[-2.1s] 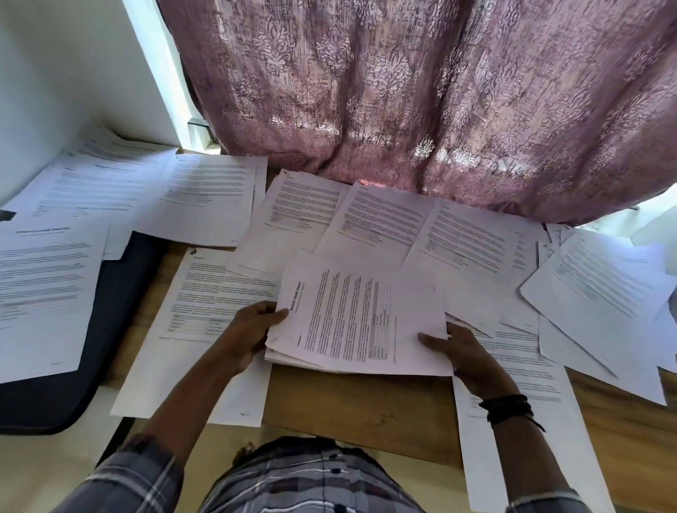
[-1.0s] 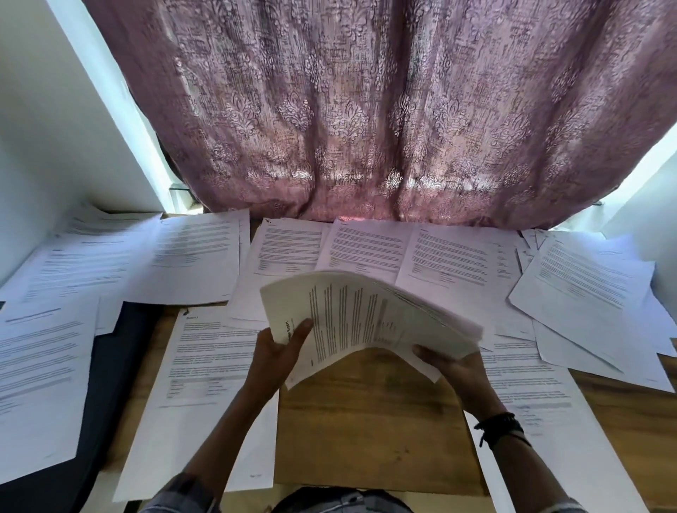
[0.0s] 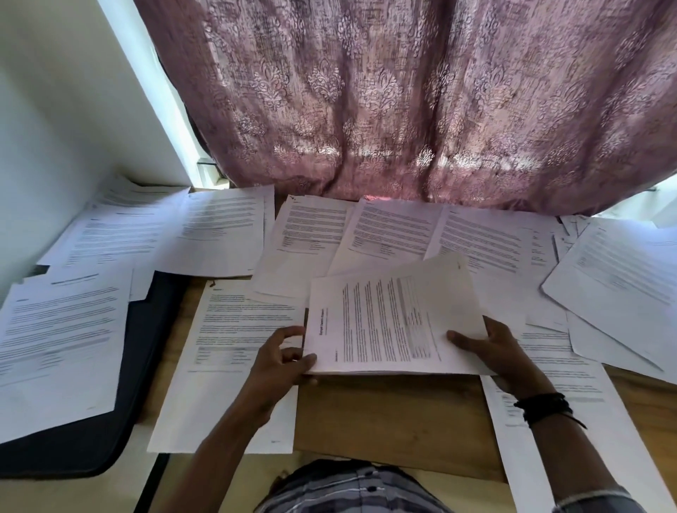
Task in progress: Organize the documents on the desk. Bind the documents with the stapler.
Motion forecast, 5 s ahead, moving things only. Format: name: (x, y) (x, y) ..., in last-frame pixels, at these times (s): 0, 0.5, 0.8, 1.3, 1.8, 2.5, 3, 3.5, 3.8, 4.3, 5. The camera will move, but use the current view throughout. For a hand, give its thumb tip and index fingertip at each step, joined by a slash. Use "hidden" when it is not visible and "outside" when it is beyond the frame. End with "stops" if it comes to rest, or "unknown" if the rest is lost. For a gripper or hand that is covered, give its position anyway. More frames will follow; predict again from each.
health report paper stack: (394, 320) (389, 327) (387, 333) (389, 331) (389, 331) (389, 331) (389, 331) (389, 331) (386, 324) (382, 320) (380, 330)
small metal stapler: hidden hidden hidden hidden hidden outside (135, 345) (371, 404) (395, 421) stops
financial statement sheet: (61, 349) (61, 349) (61, 349) (61, 349) (57, 348) (87, 327) stops
left hand: (315, 356)/(306, 335) (312, 369)/(315, 359) (311, 377)/(313, 368) (294, 363)/(286, 350) outside outside (127, 360)/(129, 342) (294, 345)/(282, 328) (309, 332)/(282, 317) (312, 314)/(293, 313) (311, 306)/(307, 317)
right hand: (446, 334)/(450, 319) (442, 340)/(446, 325) (437, 339)/(454, 318) (311, 346)/(327, 308) (124, 383)/(134, 335) (65, 408)/(89, 373) (154, 363)/(170, 312) (378, 423)/(376, 403) (405, 383)/(418, 363) (442, 315)/(456, 303) (440, 323)/(453, 307)

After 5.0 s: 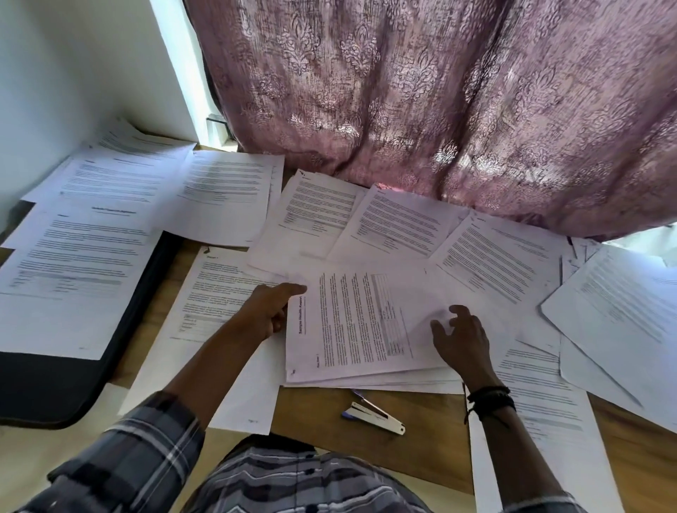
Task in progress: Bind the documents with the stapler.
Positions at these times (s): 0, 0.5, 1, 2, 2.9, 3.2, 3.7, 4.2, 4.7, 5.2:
health report paper stack: (370, 323) (370, 302) (373, 286) (364, 327) (389, 257) (388, 253) (387, 277) (369, 268) (366, 300) (364, 299)
left hand: (305, 289)/(299, 299) (312, 277)/(318, 274) (305, 258)/(314, 257) (309, 295)/(304, 289) (317, 234)/(322, 216) (313, 234)/(317, 219) (326, 277)/(328, 266) (310, 264)/(312, 257) (298, 336)/(287, 320) (304, 359)/(299, 339)
right hand: (433, 326)/(449, 312) (432, 314)/(457, 294) (428, 308)/(434, 294) (417, 333)/(438, 321) (441, 294)/(440, 270) (445, 287)/(445, 273) (437, 308)/(449, 293) (439, 288)/(449, 274) (435, 309)/(442, 295) (434, 310)/(443, 295)

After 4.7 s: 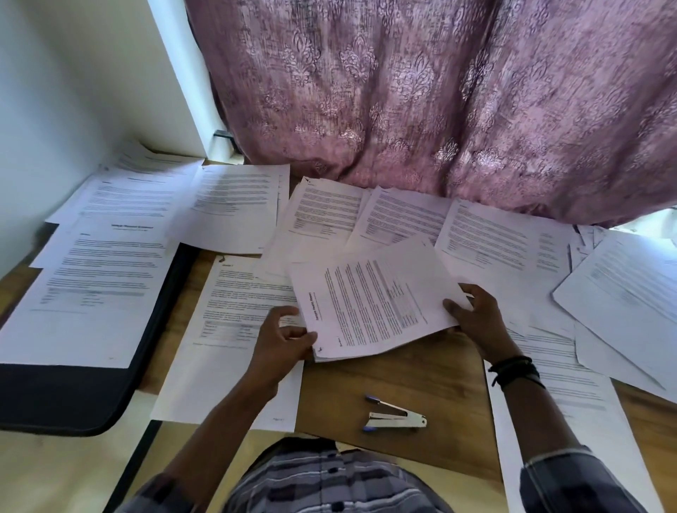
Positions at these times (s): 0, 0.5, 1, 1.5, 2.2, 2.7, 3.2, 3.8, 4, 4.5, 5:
health report paper stack: (378, 298) (375, 298) (371, 300) (371, 301) (367, 299) (367, 298) (365, 297) (369, 300) (367, 299) (356, 296) (362, 292)
small metal stapler: (395, 417) (395, 417) (395, 417) (369, 401) (343, 386) (342, 379) (344, 381) (345, 370) (344, 366) (338, 373) (346, 371)
left hand: (316, 335)/(303, 320) (322, 357)/(317, 338) (318, 361)/(313, 351) (320, 357)/(316, 347) (322, 353)/(319, 344) (324, 353)/(321, 343) (326, 350)/(321, 341) (335, 352)/(324, 337) (335, 351)/(311, 327) (345, 325)/(340, 327) (329, 321)/(337, 327)
right hand: (446, 302)/(453, 288) (446, 303)/(454, 288) (380, 398)/(396, 361) (361, 387)/(361, 391) (340, 345)/(321, 374) (336, 341)/(317, 360) (338, 345)/(325, 366) (335, 336)/(323, 350) (335, 331)/(322, 338) (329, 333)/(318, 336) (343, 336)/(328, 348)

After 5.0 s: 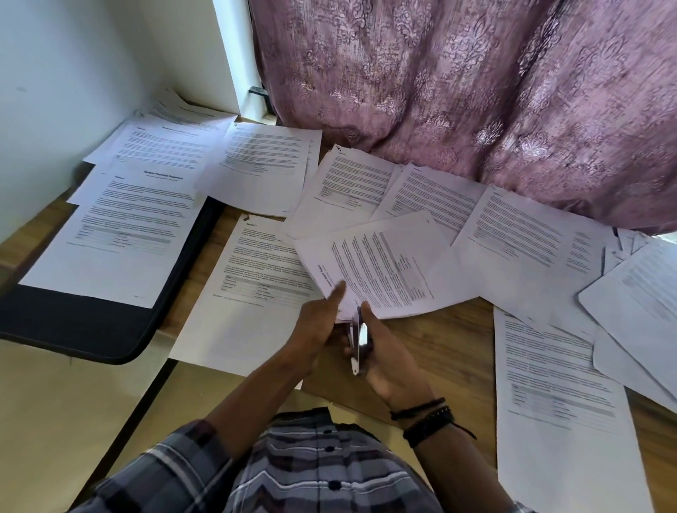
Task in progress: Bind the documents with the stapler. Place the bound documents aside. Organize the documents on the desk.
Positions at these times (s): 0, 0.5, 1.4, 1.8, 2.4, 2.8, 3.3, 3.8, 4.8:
health report paper stack: (383, 267) (368, 258) (295, 217) (188, 210) (37, 280) (58, 291) (62, 291) (51, 288) outside
small metal stapler: (358, 341) (409, 340) stops
financial statement sheet: (122, 233) (122, 233) (122, 233) (122, 233) (122, 233) (151, 226) (168, 230) (180, 222) (164, 227)
left hand: (347, 290)/(354, 297) (327, 251)/(329, 250) (234, 150)/(252, 151) (144, 191)/(136, 180) outside (5, 272)/outside outside (20, 255)/outside (100, 224)/(99, 217)
right hand: (360, 306)/(343, 316) (393, 335)/(405, 346) (343, 240)/(351, 220) (253, 228)/(251, 211) (99, 295)/(106, 285) (158, 248)/(199, 233) (191, 243)/(207, 221) (220, 218)/(214, 202) (258, 214)/(273, 195)

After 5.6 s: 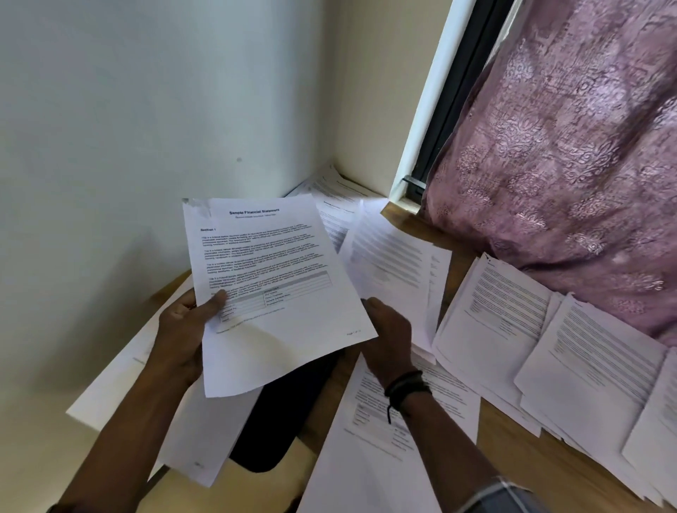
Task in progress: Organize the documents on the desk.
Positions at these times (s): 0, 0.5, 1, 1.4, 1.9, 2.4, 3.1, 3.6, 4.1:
financial statement sheet: (273, 291) (280, 315) (319, 327) (326, 331) (401, 337) (471, 380) (458, 401) (423, 403) (445, 408)
printed white sheet: (389, 273) (414, 258) (369, 280) hidden hidden hidden hidden hidden hidden
printed white sheet: (494, 323) (494, 323) (494, 323) (494, 323) (494, 323) (494, 323) (485, 318) (436, 322) (443, 322)
left hand: (227, 296)/(227, 283) (232, 310)/(234, 297) (273, 324)/(272, 312) (288, 320)/(282, 308) (330, 324)/(332, 308) (390, 350)/(387, 328) (361, 339)/(363, 339) (342, 350)/(341, 338) (355, 354)/(354, 339)
right hand: (354, 310)/(358, 323) (391, 283)/(389, 303) (339, 404)/(326, 376) (384, 394)/(389, 368) (432, 353)/(428, 335) (475, 380)/(480, 358) (453, 374)/(466, 351) (473, 371)/(495, 356) (473, 374)/(498, 349)

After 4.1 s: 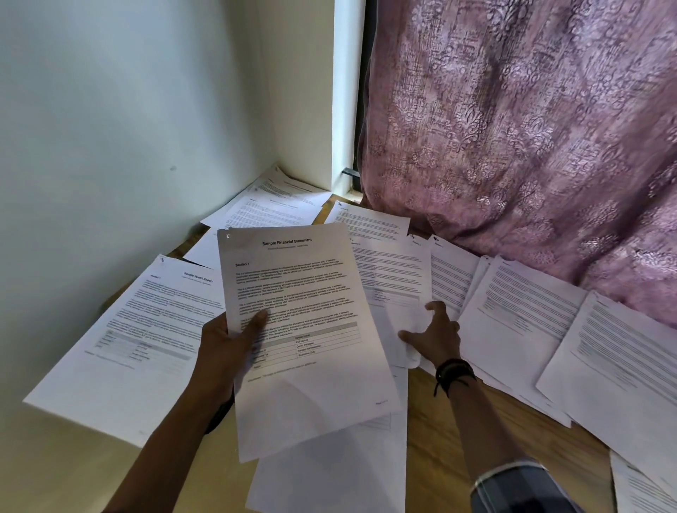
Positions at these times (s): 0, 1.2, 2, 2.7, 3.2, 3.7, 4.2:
financial statement sheet: (305, 336) (402, 375) (440, 345) (429, 343) (428, 335) (395, 326) (381, 333)
printed white sheet: (518, 320) (518, 320) (518, 320) (518, 320) (518, 320) (508, 321) (483, 321)
left hand: (265, 317)/(266, 306) (344, 336)/(351, 328) (401, 336)/(385, 319) (394, 343)/(393, 329) (395, 327)/(395, 313) (367, 322)/(366, 305) (354, 327)/(355, 313)
right hand: (400, 334)/(424, 309) (503, 356)/(465, 361) (468, 375)/(486, 349) (472, 372)/(485, 351) (504, 343)/(502, 330) (475, 363)/(485, 343) (482, 358)/(507, 343)

